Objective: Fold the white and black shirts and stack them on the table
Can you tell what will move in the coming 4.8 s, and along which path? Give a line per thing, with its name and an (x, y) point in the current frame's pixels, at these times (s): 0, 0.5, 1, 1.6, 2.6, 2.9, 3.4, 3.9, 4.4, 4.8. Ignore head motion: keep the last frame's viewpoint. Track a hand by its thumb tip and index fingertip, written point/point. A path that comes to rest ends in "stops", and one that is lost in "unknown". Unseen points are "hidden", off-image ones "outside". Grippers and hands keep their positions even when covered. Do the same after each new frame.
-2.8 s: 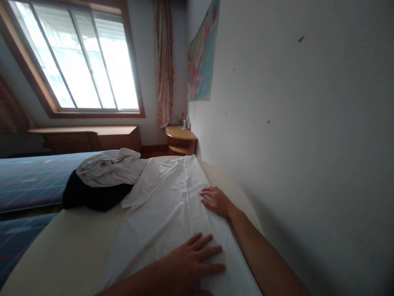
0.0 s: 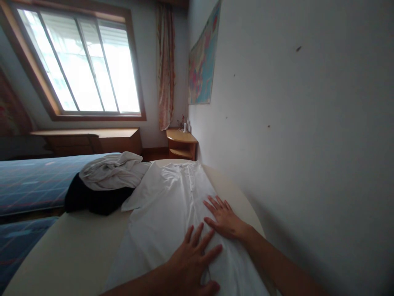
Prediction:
white short-sleeved shirt: (179, 220) (183, 224) (183, 226) (181, 227) (187, 226) (190, 226) (188, 227) (190, 221) (191, 218) (191, 216)
left hand: (215, 294)/(223, 248) (216, 295)/(227, 265) (210, 283)/(224, 266) (153, 212)/(156, 205) (157, 189)/(158, 191) (168, 181)/(170, 180) (150, 203)/(157, 196) (152, 210)/(157, 199) (152, 210)/(162, 204) (153, 212)/(164, 207)
right hand: (204, 219)/(204, 202) (200, 203)/(202, 196) (196, 206)/(199, 194) (187, 195)/(193, 186) (201, 193)/(208, 184) (201, 193)/(208, 184) (189, 192)/(193, 188) (187, 180)/(186, 180) (191, 181)/(188, 180) (179, 189)/(177, 181)

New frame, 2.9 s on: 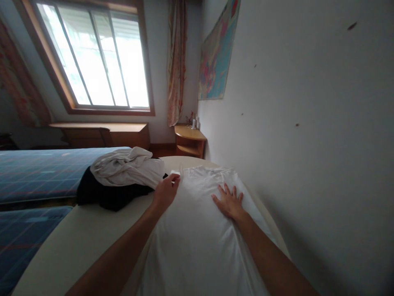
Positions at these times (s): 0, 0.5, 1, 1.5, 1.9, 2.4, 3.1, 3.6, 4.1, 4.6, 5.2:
white short-sleeved shirt: (201, 230) (199, 231) (201, 225) (202, 221) (203, 220) (203, 227) (199, 226) (193, 221) (193, 224) (195, 223) (214, 222)
left hand: (179, 180)/(181, 180) (160, 202)/(167, 195) (162, 209)/(166, 198) (162, 210)/(171, 203) (163, 212)/(173, 207) (168, 206)/(170, 208) (167, 204)/(173, 201) (165, 206)/(165, 203) (169, 204)/(169, 205) (176, 208)/(180, 204) (197, 219)/(204, 211)
right hand: (213, 195)/(219, 185) (200, 193)/(204, 189) (198, 180)/(197, 179) (203, 181)/(199, 180) (190, 189)/(188, 181) (183, 212)/(181, 210) (171, 199)/(173, 193) (169, 182)/(174, 175) (168, 182)/(176, 175) (178, 181)/(173, 175) (193, 180)/(191, 168)

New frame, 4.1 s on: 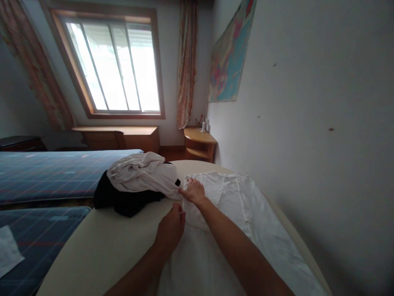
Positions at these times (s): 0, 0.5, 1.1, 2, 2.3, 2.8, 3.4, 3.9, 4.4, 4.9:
white short-sleeved shirt: (208, 237) (210, 236) (232, 238) (242, 235) (244, 237) (222, 232) (214, 225) (214, 225) (217, 225) (219, 228)
left hand: (182, 213)/(182, 214) (190, 219)/(194, 215) (213, 233)/(221, 225) (238, 255)/(236, 226) (234, 252)/(233, 225) (205, 233)/(207, 212) (203, 223)/(201, 219) (204, 214)/(206, 213) (208, 227)/(209, 226) (210, 238)/(211, 226)
right hand: (180, 189)/(188, 182) (190, 188)/(185, 182) (206, 188)/(204, 175) (219, 189)/(215, 179) (230, 212)/(224, 197) (207, 207)/(204, 192) (199, 186)/(199, 185) (199, 177)/(200, 177) (202, 179)/(199, 179) (200, 198)/(202, 188)

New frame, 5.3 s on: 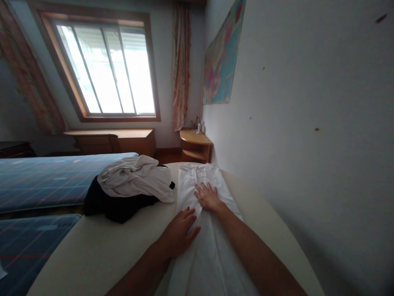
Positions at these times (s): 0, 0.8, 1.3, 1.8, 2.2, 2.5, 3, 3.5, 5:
white short-sleeved shirt: (209, 227) (211, 245) (213, 252) (212, 241) (213, 244) (214, 246) (211, 233) (210, 241) (206, 251)
left hand: (198, 228)/(199, 220) (175, 284)/(179, 246) (188, 264)/(193, 258) (177, 247)/(185, 238) (177, 249)/(185, 238) (178, 253)/(186, 238) (183, 279)/(194, 249) outside/(222, 289) outside
right hand: (195, 193)/(195, 185) (201, 223)/(196, 207) (209, 239)/(198, 223) outside outside outside (207, 289)/(202, 271) (209, 247)/(204, 224) (202, 236)/(201, 215)

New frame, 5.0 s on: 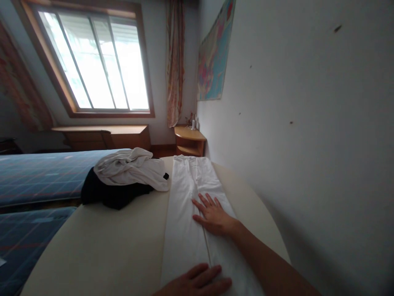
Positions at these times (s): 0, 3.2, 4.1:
white short-sleeved shirt: (196, 227) (205, 242) (199, 203)
left hand: outside/(228, 293) outside (181, 185)/(183, 185)
right hand: (193, 216)/(192, 200) outside (212, 189)/(208, 188)

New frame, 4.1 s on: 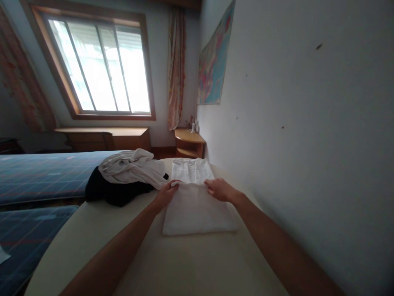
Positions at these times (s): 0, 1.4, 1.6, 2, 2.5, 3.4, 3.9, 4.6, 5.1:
white short-sleeved shirt: (197, 201) (195, 230) (191, 232) (191, 233) (190, 233) (190, 232) (192, 230) (194, 212) (194, 211)
left hand: (180, 184)/(182, 184) outside (180, 233)/(185, 228) (184, 230)/(182, 227) (183, 231)/(181, 229) (180, 234)/(182, 225) (165, 227)/(169, 226) (174, 169)/(177, 170) (174, 173)/(177, 169)
right hand: (209, 189)/(206, 187) outside (198, 243)/(197, 238) (199, 240)/(198, 234) (195, 231)/(193, 225) (194, 231)/(191, 226) (209, 230)/(210, 233) (206, 172)/(206, 174) (209, 173)/(205, 168)

